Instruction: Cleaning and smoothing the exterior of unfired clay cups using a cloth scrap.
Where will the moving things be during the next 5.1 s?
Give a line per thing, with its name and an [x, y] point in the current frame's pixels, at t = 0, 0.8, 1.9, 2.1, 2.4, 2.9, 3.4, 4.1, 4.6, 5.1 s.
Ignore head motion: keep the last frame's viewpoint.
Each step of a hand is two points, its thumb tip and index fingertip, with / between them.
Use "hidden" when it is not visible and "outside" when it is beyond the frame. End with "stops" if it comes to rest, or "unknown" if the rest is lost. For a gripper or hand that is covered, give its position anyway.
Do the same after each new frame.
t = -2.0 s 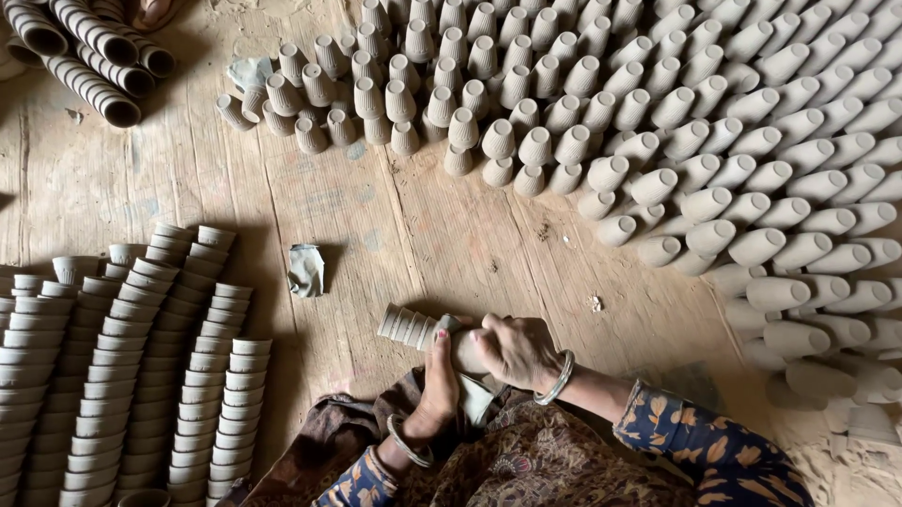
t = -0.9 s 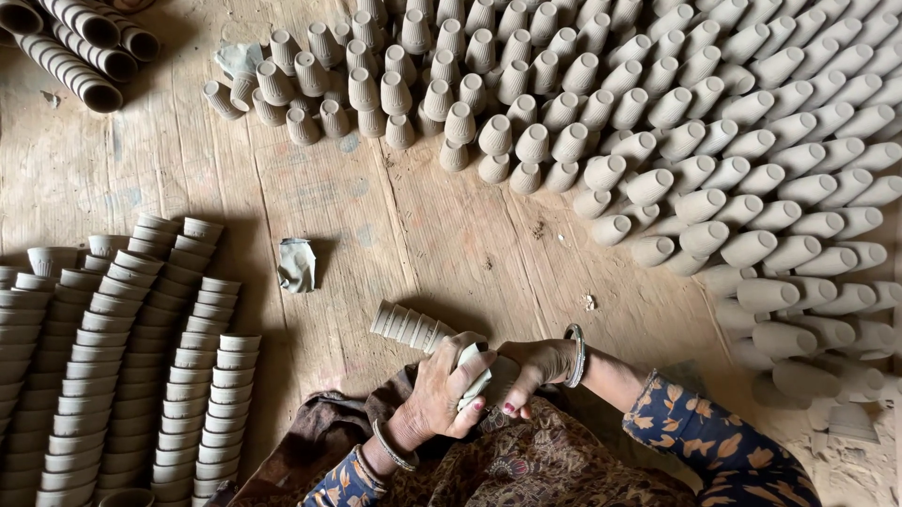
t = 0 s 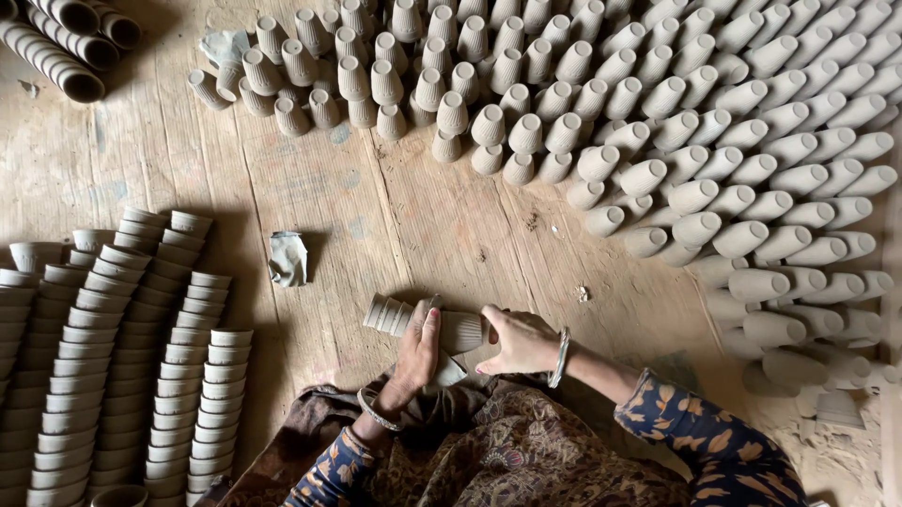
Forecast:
grey-green cloth scrap: [444, 361] [476, 364] [460, 398] [408, 334] [468, 367] [473, 361] [352, 334] [345, 333] [384, 314] [409, 313]
unfired ribbed clay cup: [462, 332] [493, 364] [474, 358] [489, 300] [478, 309] [471, 321] [380, 315] stops
unfired ribbed clay cup: [603, 220] [603, 220] [603, 220] [603, 220] [603, 220] [603, 220] [603, 220] [603, 220] [634, 229] [603, 256]
left hand: [433, 315]/[448, 308] [472, 361]/[478, 335] [427, 376]/[456, 336] [392, 305]/[403, 295] [471, 373]/[482, 343] [479, 358]/[483, 334] [348, 313]/[354, 315] [351, 313]/[352, 315] [388, 304]/[385, 296] [414, 301]/[414, 294]
right hand: [492, 368]/[491, 323] [512, 397]/[516, 390] [515, 372]/[504, 349] [486, 326]/[500, 301] [482, 343]/[501, 303] [500, 354]/[500, 319] [538, 335]/[542, 313] [626, 352]/[637, 340] [604, 270]/[618, 228] [583, 267]/[603, 255]

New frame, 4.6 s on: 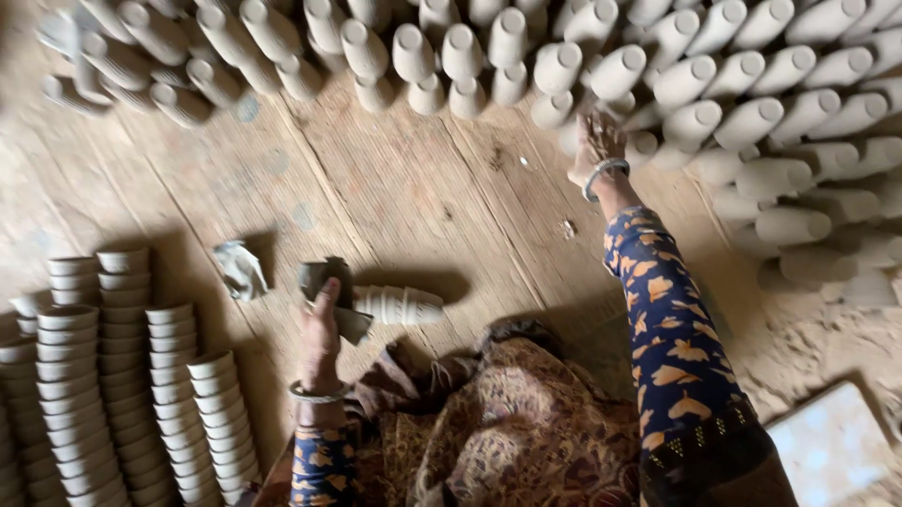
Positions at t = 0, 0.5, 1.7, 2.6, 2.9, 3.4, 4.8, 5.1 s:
grey-green cloth scrap: [333, 293] [356, 288] [418, 322] [412, 329] [434, 336] [425, 323] [401, 313] [381, 304]
unfired ribbed clay cup: [579, 135] [558, 169] [416, 290] [426, 312] [425, 313] [440, 303] [435, 281] [436, 239]
left hand: [332, 283]/[331, 271] [354, 276]/[358, 264] [397, 287]/[421, 279] [432, 343]/[404, 297] [390, 302]/[411, 281] [434, 324]/[411, 280] [365, 283]/[376, 271] [365, 298]/[373, 266]
right hand: [576, 170]/[584, 115] [554, 170]/[575, 148] [425, 314]/[406, 254] [429, 273]/[435, 305] [428, 299]/[438, 295] [433, 260]/[441, 300] [443, 303]/[448, 270] [442, 241]/[439, 230]

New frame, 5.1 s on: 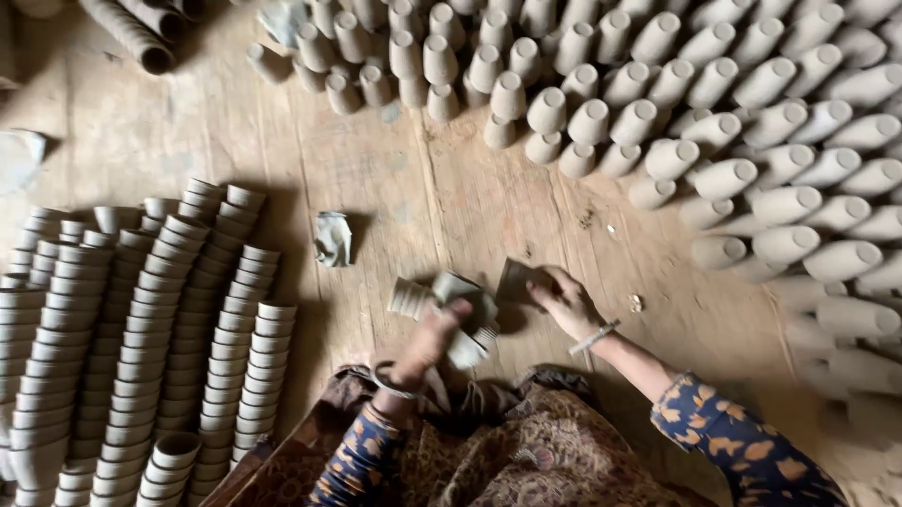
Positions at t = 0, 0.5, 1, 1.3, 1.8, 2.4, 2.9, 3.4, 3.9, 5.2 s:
grey-green cloth scrap: [467, 313] [383, 296] [376, 306] [385, 327] [381, 289] [412, 295] [458, 305] [349, 293] [254, 307] [350, 286]
unfired ribbed clay cup: [521, 283] [418, 314] [418, 314] [418, 314] [418, 314] [418, 314] [418, 314] [418, 314] [418, 314] hidden
unfired ribbed clay cup: [717, 252] [717, 252] [717, 252] [717, 252] [790, 263] [701, 267] [564, 300] [271, 375] [247, 387] [280, 372]
left hand: [458, 300]/[469, 280] [378, 288]/[385, 286] [373, 295]/[379, 299] [385, 310]/[389, 315] [386, 280]/[386, 271] [421, 283]/[423, 280] [452, 293]/[460, 284] [313, 255]/[340, 213] [205, 296]/[224, 245] [336, 299]/[339, 278]
right hand: [530, 282]/[529, 274] [542, 317]/[548, 306] [637, 328]/[650, 327] [629, 337]/[640, 338] [736, 295]/[765, 258] [678, 286]/[718, 275] [582, 290]/[586, 258] [398, 300]/[361, 240] [361, 309]/[344, 251] [377, 273]/[331, 252]

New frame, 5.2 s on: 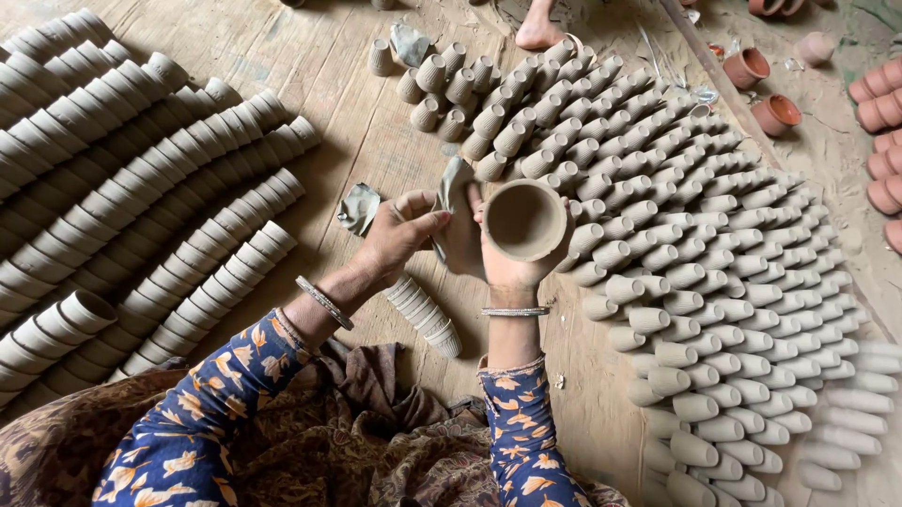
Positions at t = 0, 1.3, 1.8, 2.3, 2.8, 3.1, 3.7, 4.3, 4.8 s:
grey-green cloth scrap: [457, 214] [462, 250] [427, 269] [424, 267] [449, 229] [424, 292] [424, 313] [430, 317] [446, 244]
unfired ribbed clay cup: [526, 221] [478, 250] [460, 244] [453, 245] [468, 248] [459, 269] [465, 288] [464, 285] [466, 269]
left hand: [443, 215]/[448, 203] [472, 294]/[483, 236] [433, 203]/[464, 222] [423, 207]/[448, 210] [452, 259]/[450, 209] [440, 229]/[471, 258] [447, 243]/[473, 267] [443, 240]/[480, 257] [437, 269]/[453, 226]
right hand: [556, 211]/[523, 179] [478, 223]/[452, 240] [460, 238]/[472, 232] [488, 224]/[481, 248] [503, 215]/[498, 220] [461, 242]/[479, 246] [475, 269]/[488, 271] [472, 280]/[480, 283] [497, 246]/[495, 253]

